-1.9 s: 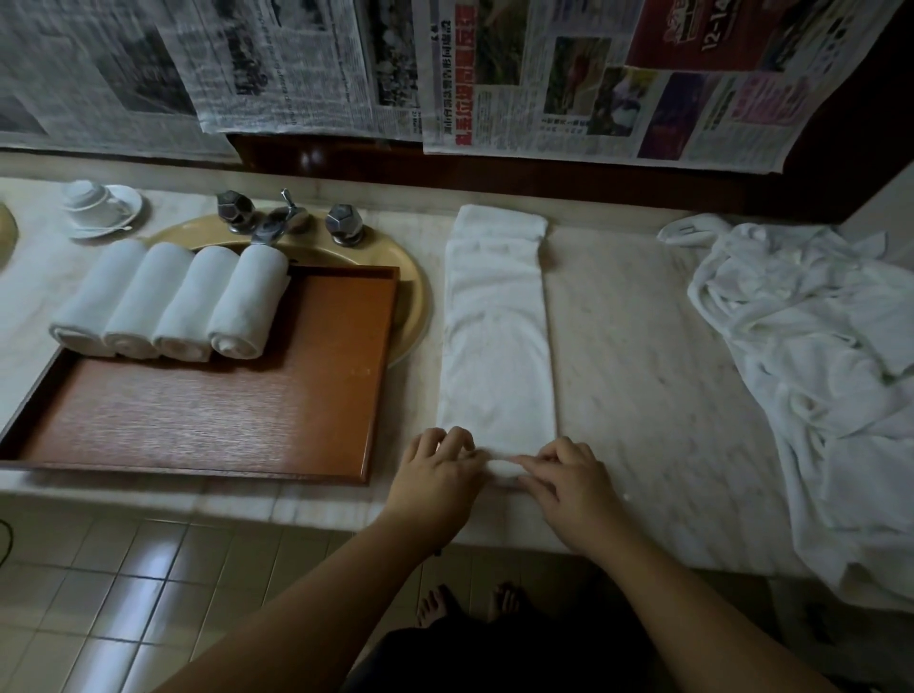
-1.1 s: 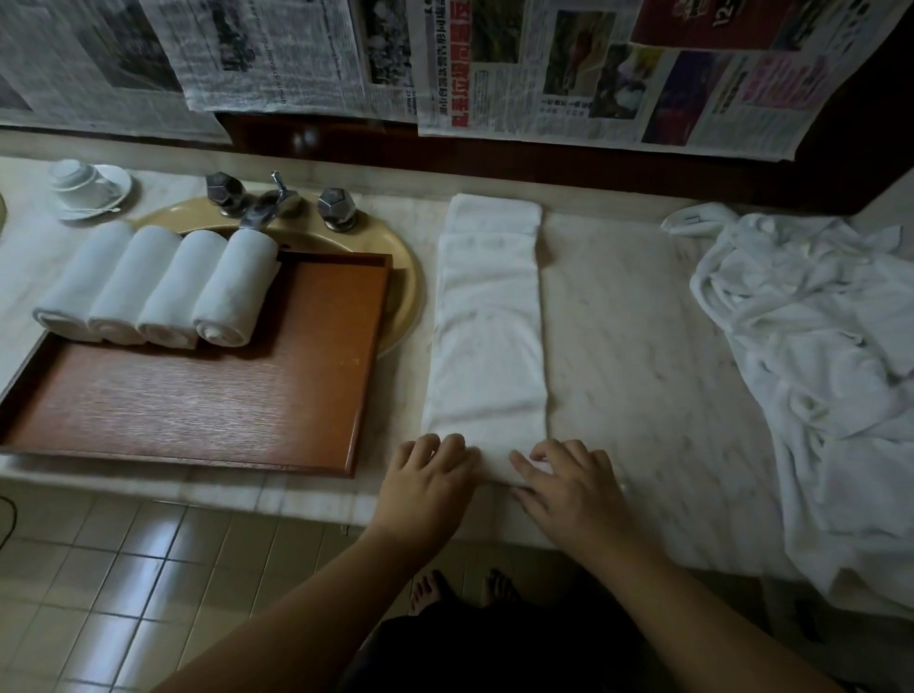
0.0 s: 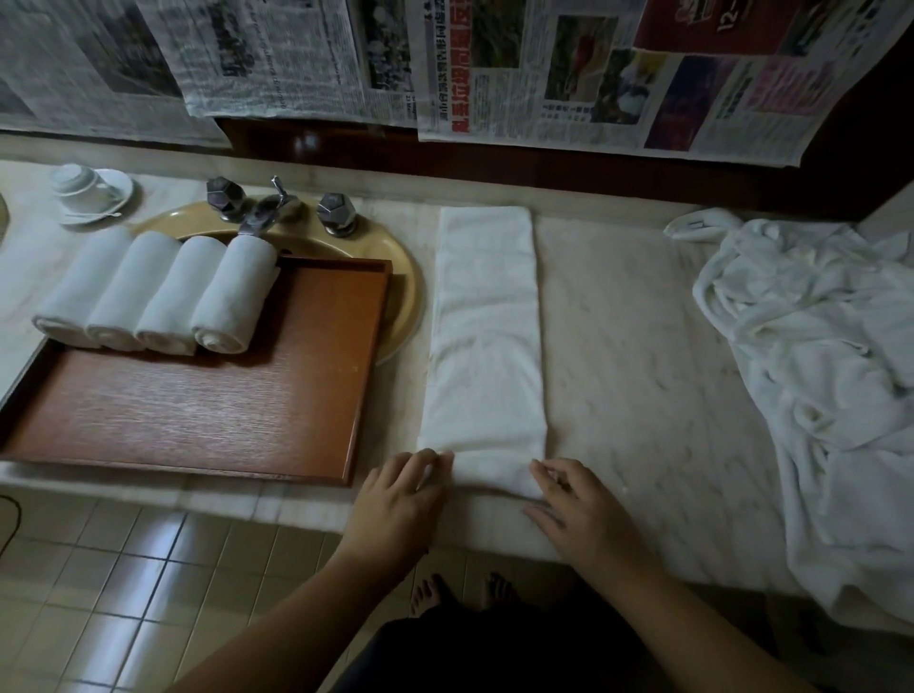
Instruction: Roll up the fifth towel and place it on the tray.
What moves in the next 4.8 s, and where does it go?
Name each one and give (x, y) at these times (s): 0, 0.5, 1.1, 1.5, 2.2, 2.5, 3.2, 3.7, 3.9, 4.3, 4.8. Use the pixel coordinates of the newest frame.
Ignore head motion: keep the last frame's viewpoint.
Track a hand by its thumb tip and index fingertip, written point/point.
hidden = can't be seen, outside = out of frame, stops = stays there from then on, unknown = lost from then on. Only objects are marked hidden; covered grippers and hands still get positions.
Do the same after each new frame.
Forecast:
white hand towel: (486, 357) (486, 352) (486, 346) (486, 343) (495, 333) (492, 328) (492, 316) (490, 323) (488, 319) stops
left hand: (439, 496)/(446, 458) (430, 454)/(441, 424) (434, 436)/(439, 423) (435, 464)/(437, 427) (438, 404)/(440, 408) (443, 428)/(437, 407) (441, 389)/(444, 378) (443, 419)/(452, 386) (447, 401)/(457, 376) (453, 361)/(446, 360) (444, 383)/(451, 352)
right hand: (530, 505)/(539, 464) (533, 457)/(531, 443) (528, 432)/(533, 433) (528, 452)/(522, 425) (526, 418)/(526, 417) (528, 432)/(521, 406) (518, 383)/(515, 382) (529, 428)/(520, 394) (527, 415)/(522, 385) (530, 378)/(540, 363) (522, 407)/(534, 371)

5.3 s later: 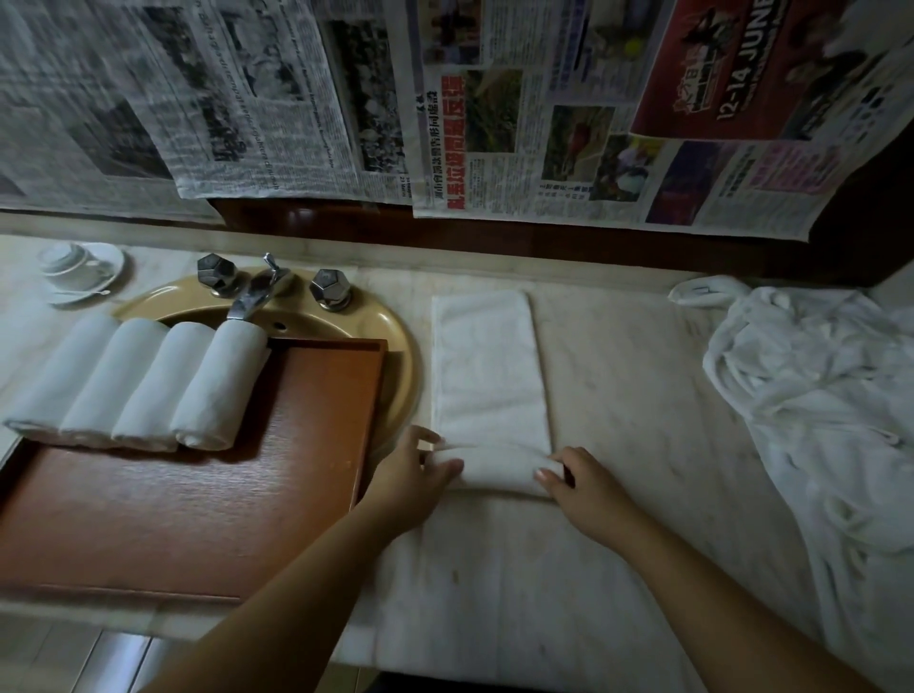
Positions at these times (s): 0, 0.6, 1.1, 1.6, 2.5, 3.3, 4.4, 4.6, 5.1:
white hand towel: (490, 407) (492, 404) (485, 416) (485, 426) (486, 417) (493, 424) (495, 442) stops
left hand: (457, 457)/(443, 443) (458, 471)/(461, 457) (463, 474)/(459, 450) (455, 479)/(448, 468) (444, 442)/(438, 446) (472, 471)/(454, 443) (457, 486)/(452, 449) (443, 471)/(447, 452) (466, 483)/(452, 465)
right hand: (538, 471)/(545, 465) (539, 483)/(525, 454) (523, 482)/(517, 455) (525, 486)/(535, 475) (524, 437)/(538, 431) (530, 481)/(531, 446) (549, 489)/(538, 452) (545, 473)/(533, 455) (544, 480)/(537, 458)

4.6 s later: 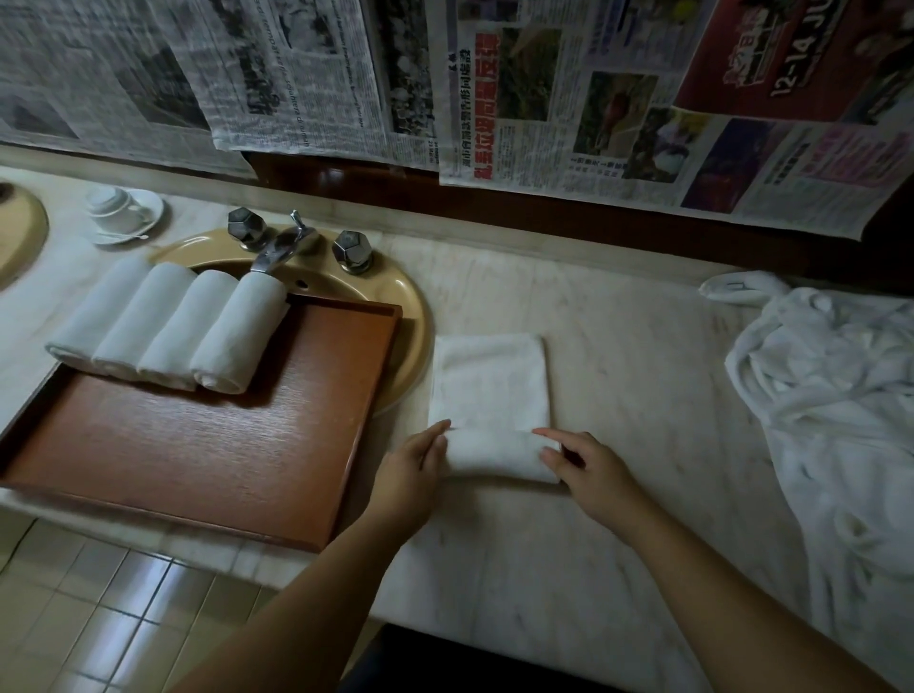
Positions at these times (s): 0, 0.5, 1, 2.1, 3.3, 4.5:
white hand towel: (493, 421) (493, 420) (496, 434) (492, 436) (488, 459) (487, 464)
left hand: (441, 438)/(447, 420) (461, 452)/(450, 433) (459, 446)/(448, 423) (472, 458)/(472, 425) (453, 489)/(447, 449) (444, 481)/(433, 436)
right hand: (542, 452)/(533, 433) (539, 459)/(535, 436) (540, 457)/(536, 436) (504, 459)/(511, 433) (530, 497)/(524, 454) (530, 495)/(530, 448)

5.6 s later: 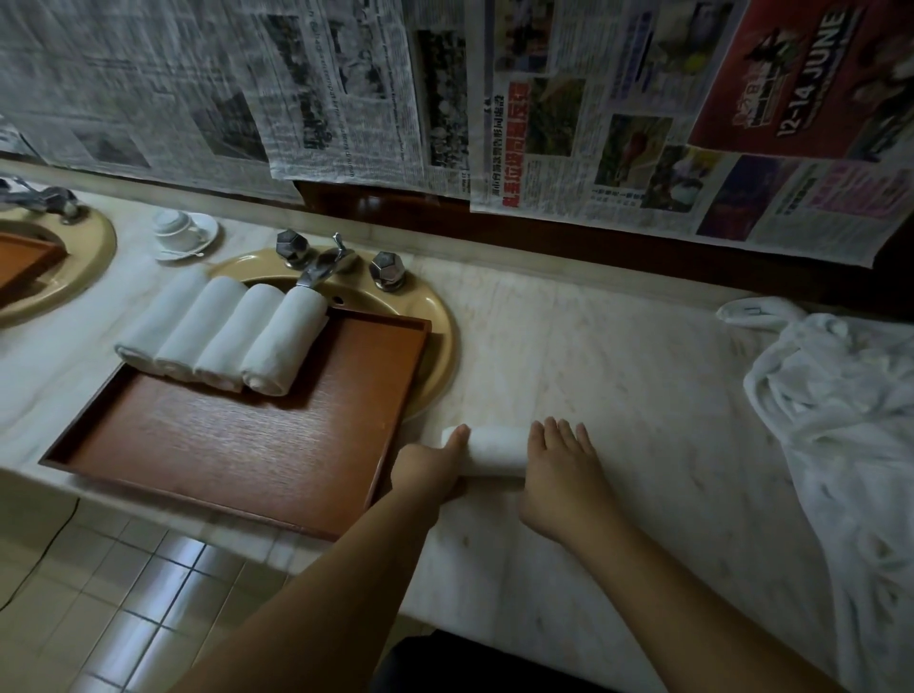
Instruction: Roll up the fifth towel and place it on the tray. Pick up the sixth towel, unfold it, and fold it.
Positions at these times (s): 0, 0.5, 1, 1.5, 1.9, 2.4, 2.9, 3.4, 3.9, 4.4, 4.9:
white hand towel: (496, 450) (491, 441) (505, 479) (449, 427) (298, 391) (260, 338) (242, 327) (242, 329) (254, 339) stops
left hand: (467, 427)/(443, 459) (470, 405)/(455, 435) (480, 419)/(467, 433) (451, 300)/(443, 301) (360, 316)/(353, 303) (272, 341)/(272, 324) (272, 343)/(274, 327) (263, 341)/(271, 325) (385, 381)/(388, 362) (840, 524)/(829, 498) outside
right hand: (525, 483)/(536, 421) (528, 481)/(531, 448) (531, 524)/(526, 441) (428, 410)/(442, 394) (325, 384)/(365, 383) (323, 338)/(346, 374) (317, 329)/(346, 349) (319, 325)/(360, 330) (455, 360)/(477, 345) (886, 532)/outside outside

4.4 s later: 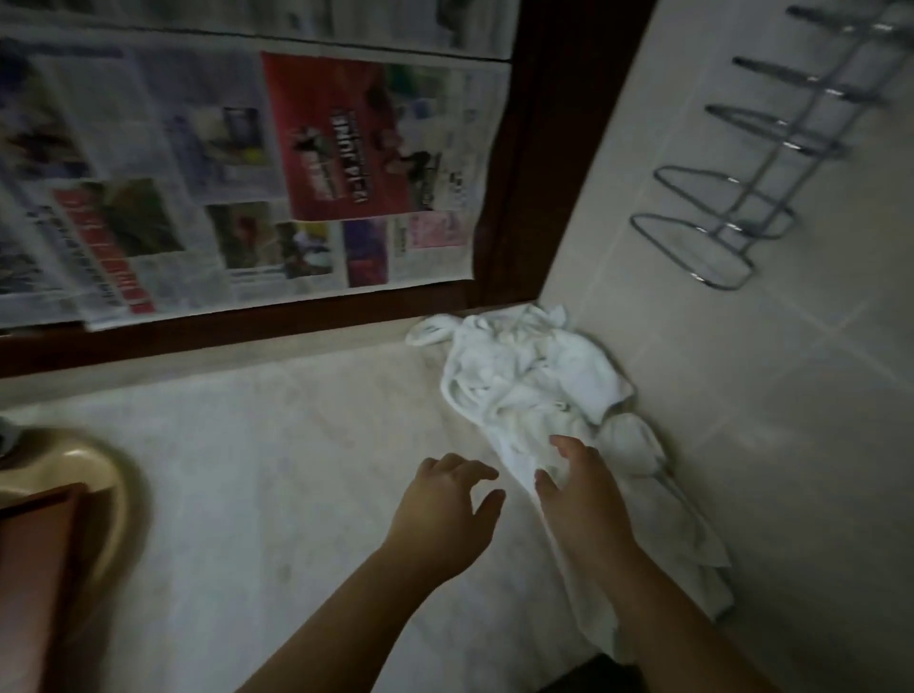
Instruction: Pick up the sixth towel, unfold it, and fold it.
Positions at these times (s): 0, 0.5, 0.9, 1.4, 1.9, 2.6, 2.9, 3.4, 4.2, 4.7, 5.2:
white hand towel: (574, 372) (574, 372) (585, 368) (607, 392) (551, 358) (483, 497) outside hidden outside outside outside
left hand: (502, 486)/(496, 467) (621, 435)/(606, 417) (628, 402)/(604, 381) (611, 353)/(610, 370) (624, 253)/(611, 264) (186, 377)/(94, 370) unknown
right hand: (537, 469)/(550, 438) (647, 454)/(663, 435) (643, 443)/(643, 438) (644, 454)/(641, 445) (575, 386)/(646, 318) (839, 100)/(789, 134) unknown

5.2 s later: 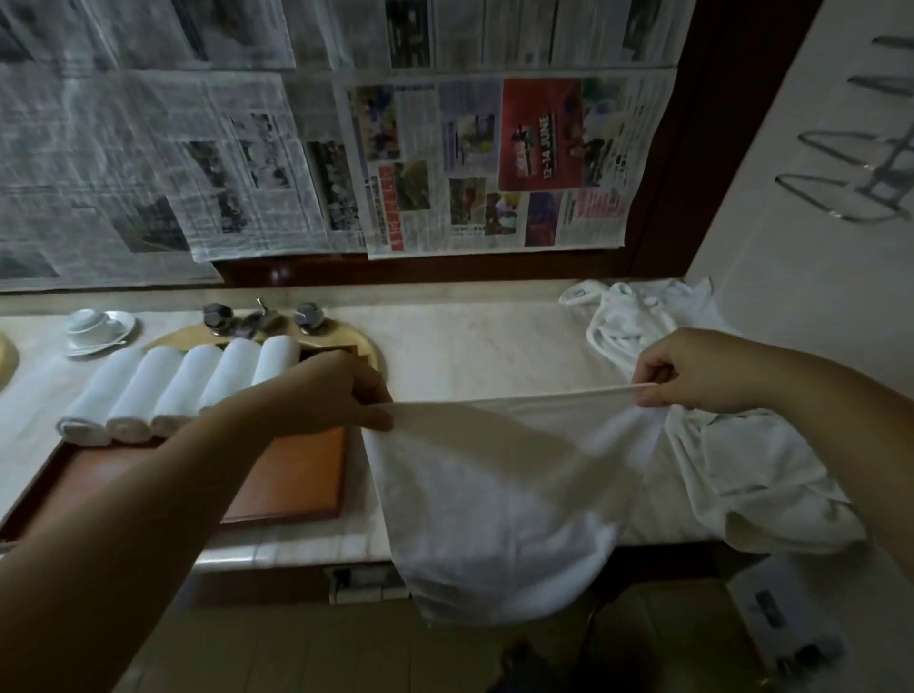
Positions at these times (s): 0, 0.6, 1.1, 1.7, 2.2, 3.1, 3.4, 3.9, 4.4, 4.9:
white hand towel: (507, 496) (496, 463) (488, 411) (485, 409) (469, 397) (445, 414) (441, 430) (436, 438) (446, 426) (441, 429)
left hand: (391, 423)/(389, 414) (422, 372)/(416, 374) (418, 313)/(402, 315) (581, 365)/(549, 388) (449, 354)/(456, 370) (445, 462)/(436, 463) (402, 532)/(400, 545) (390, 531)/(389, 545) (395, 495)/(395, 511) (387, 510)/(390, 526)
right hand: (636, 403)/(638, 402) (556, 371)/(566, 375) (537, 311)/(556, 316) (533, 305)/(538, 312) (465, 285)/(470, 298) (427, 361)/(429, 337) (429, 361)/(429, 336) (422, 340)/(423, 325) (413, 320)/(419, 316) (404, 321)/(414, 323)

